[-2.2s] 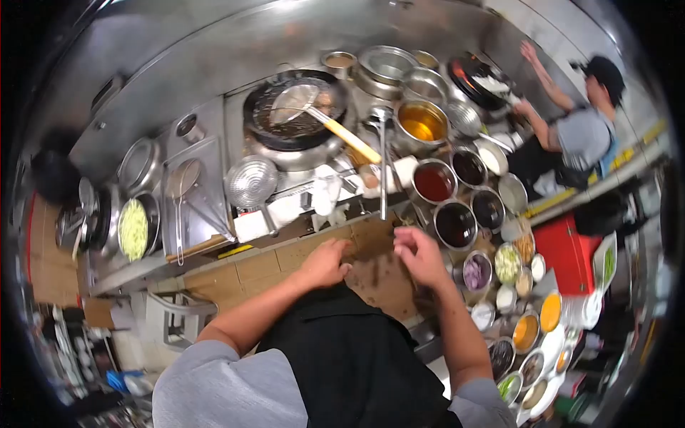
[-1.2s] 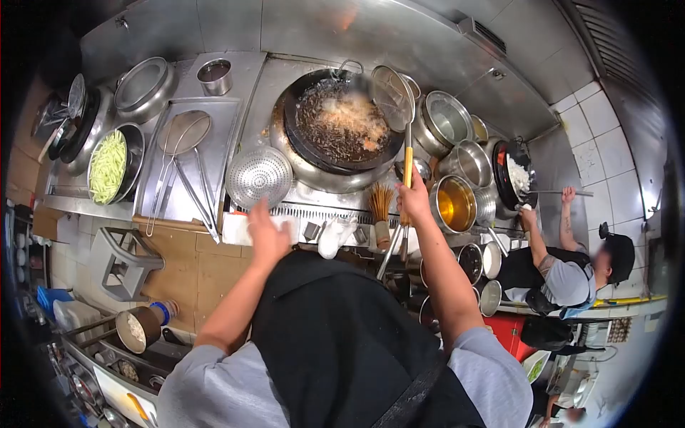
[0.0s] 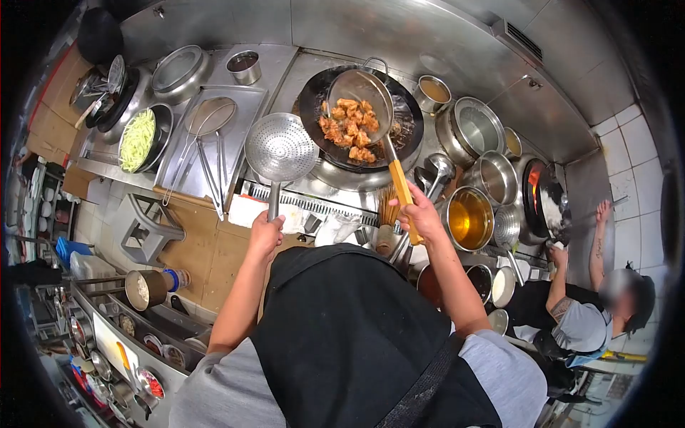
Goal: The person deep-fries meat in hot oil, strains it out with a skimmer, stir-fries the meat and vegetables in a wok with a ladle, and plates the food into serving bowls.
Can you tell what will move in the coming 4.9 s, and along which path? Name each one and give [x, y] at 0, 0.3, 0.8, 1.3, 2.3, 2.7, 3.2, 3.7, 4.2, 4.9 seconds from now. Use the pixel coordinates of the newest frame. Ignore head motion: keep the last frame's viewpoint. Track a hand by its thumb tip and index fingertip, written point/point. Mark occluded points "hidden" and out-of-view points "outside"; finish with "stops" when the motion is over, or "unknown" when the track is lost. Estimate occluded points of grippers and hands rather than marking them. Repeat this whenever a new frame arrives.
mesh skimmer with wooden handle: [360, 105] [360, 74] [351, 77] [323, 110] hidden hidden hidden hidden hidden hidden
perforated steel skimmer: [280, 148] [279, 146] [255, 151] [239, 180] [232, 308] [232, 308] hidden hidden hidden hidden
left hand: [282, 216]/[281, 217] [277, 215]/[277, 214] [261, 216]/[261, 217] [256, 230]/[256, 225] [254, 387]/[252, 385] outside outside outside outside outside
right hand: [404, 211]/[403, 178] [395, 205]/[408, 169] [385, 201]/[405, 170] [369, 204]/[376, 172] [242, 336]/[244, 329] [231, 397]/[227, 395] outside outside outside outside

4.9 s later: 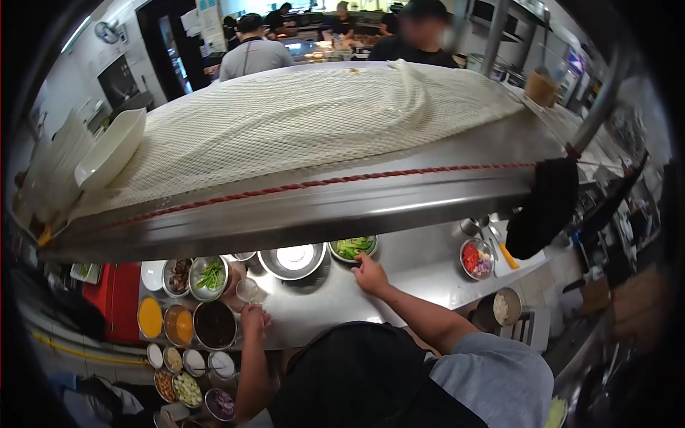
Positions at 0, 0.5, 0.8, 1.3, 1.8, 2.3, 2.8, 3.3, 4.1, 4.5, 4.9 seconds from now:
large empty steel bowl: [291, 258] [291, 258] [291, 258] [290, 244] [282, 248] [263, 255] [254, 249] stops
left hand: [259, 305]/[257, 304] [258, 308]/[258, 308] [260, 312]/[258, 311] [264, 314]/[260, 313] [264, 316]/[262, 316] [265, 317]/[261, 315] [264, 314]/[261, 316] [269, 314]/[267, 312] [338, 258]/[339, 259] [349, 260]/[351, 260] [367, 310]/[363, 301]
right hand: [354, 270]/[357, 259] [350, 279]/[354, 262] [313, 281]/[320, 266] [310, 249]/[327, 233] [309, 258]/[311, 240] [288, 266]/[295, 247] [279, 280]/[278, 274] [344, 305]/[340, 300] [447, 298]/[445, 296] [492, 271]/[498, 276] [396, 307]/[394, 303]

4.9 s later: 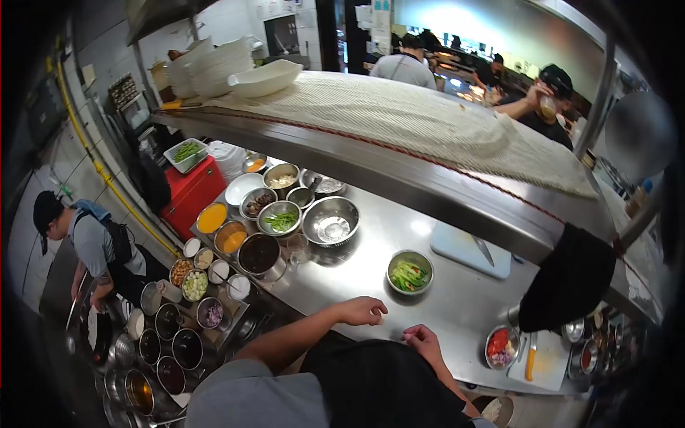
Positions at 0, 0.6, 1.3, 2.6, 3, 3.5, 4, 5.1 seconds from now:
white square serving bowl: [264, 78] [264, 78] [292, 72] [378, 325] [404, 303] [412, 315] [414, 312] hidden
white square serving bowl: hidden hidden hidden [321, 282] [354, 278] [353, 284] [354, 283] hidden
left hand: [382, 319]/[385, 312] [182, 97]/[183, 87] [194, 59]/[195, 44] [316, 302]/[321, 302] [342, 301]/[350, 302] [352, 308]/[357, 296] [294, 372]/[288, 359] [234, 427]/[225, 421]
right hand: [406, 336]/[407, 332] [237, 245]/[223, 212] [231, 102]/[234, 95] [375, 351]/[373, 350] [403, 330]/[401, 328] [419, 339]/[419, 333] [344, 336]/[339, 334] [216, 397]/[217, 398]

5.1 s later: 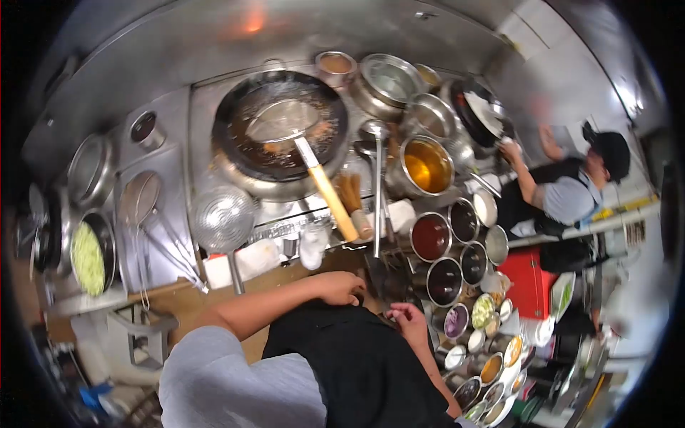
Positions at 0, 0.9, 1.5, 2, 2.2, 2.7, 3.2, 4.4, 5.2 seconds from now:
mesh skimmer with wooden handle: [284, 121] [318, 76] [279, 126] [273, 107] [271, 124] [324, 94] [274, 123] [290, 88] [301, 132]
perforated steel skimmer: [224, 218] [224, 218] [224, 207] [231, 205] [232, 204] [220, 219] stops
left hand: [354, 305]/[362, 288] [228, 316]/[219, 318] [254, 264]/[256, 265] [260, 270]/[263, 270] [257, 268]/[260, 269] [243, 270]/[249, 273] [266, 276]/[245, 267] [276, 326]/[258, 320] [288, 255]/[289, 244]
right hand: [395, 312]/[393, 307] [364, 154]/[365, 126] [356, 185]/[334, 167] [376, 223]/[365, 174] [355, 211]/[345, 170] [357, 165]/[359, 140] [355, 184]/[334, 166] [356, 180]/[355, 149] [320, 290]/[315, 272]

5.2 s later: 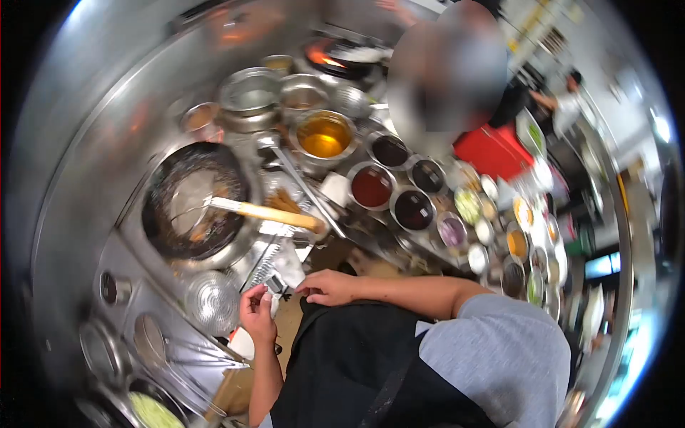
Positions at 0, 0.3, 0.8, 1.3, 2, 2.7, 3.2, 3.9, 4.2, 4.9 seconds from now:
mesh skimmer with wooden handle: [190, 201] [190, 201] [190, 201] [190, 201] [190, 201] [190, 201] [190, 201] [190, 201] [190, 201] [194, 160]
small steel bowl of mixed green vegetables: hidden [494, 398] [494, 398] [494, 398] [489, 396] [433, 319] [317, 312] [198, 365] stops
white square serving bowl: hidden [474, 337] [474, 337] [474, 352] [483, 362] [483, 362] hidden hidden hidden hidden
left hand: [267, 296]/[262, 287] [304, 279]/[303, 269] [444, 329]/[447, 322] [470, 378]/[476, 373] [466, 332]/[469, 328] [418, 331]/[410, 322] [305, 323]/[303, 328] [209, 369]/[212, 369] [237, 353]/[236, 357] [257, 315]/[263, 315]
right hand: [312, 301]/[298, 291] [376, 282]/[375, 272] [477, 362]/[481, 355] [470, 375]/[485, 373] [482, 405]/[482, 403] [443, 331]/[446, 322] [349, 306]/[344, 296] [293, 282]/[278, 278] [299, 230]/[281, 204] [285, 174]/[266, 163]

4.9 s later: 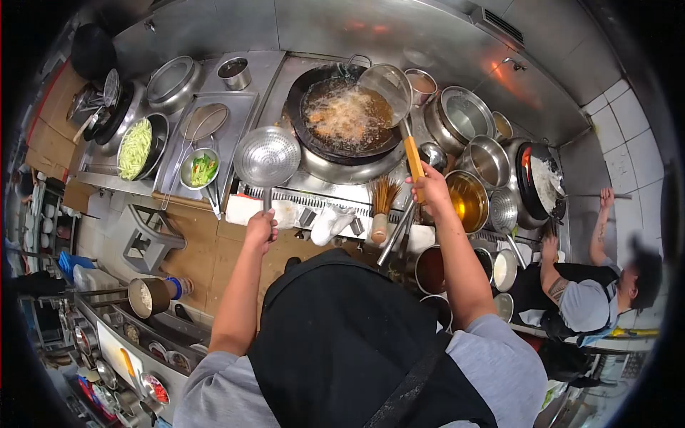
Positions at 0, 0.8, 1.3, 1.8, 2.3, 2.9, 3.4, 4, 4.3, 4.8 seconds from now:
mesh skimmer with wooden handle: [384, 94] [353, 116] [345, 119] [282, 114] [386, 76] [326, 103] [319, 81] [354, 105] [328, 107] [448, 85]
perforated steel skimmer: [267, 156] [286, 162] [290, 163] [271, 154] [260, 164] [262, 165] [264, 160] [258, 167] [261, 166] [264, 165]
left hand: [273, 211]/[274, 216] [273, 224]/[274, 219] [281, 222]/[283, 221] [267, 214]/[270, 213] [259, 232]/[260, 223] [262, 231]/[264, 224] [262, 228]/[264, 223] [258, 230]/[260, 226] unknown
right hand: [415, 182]/[416, 160] [400, 218]/[391, 195] [377, 211]/[369, 193] [344, 243]/[339, 208] [401, 178]/[410, 153] [381, 207]/[371, 183] [371, 212]/[370, 176] [389, 193]/[388, 172] [401, 208]/[386, 187] [441, 173]/[454, 155]

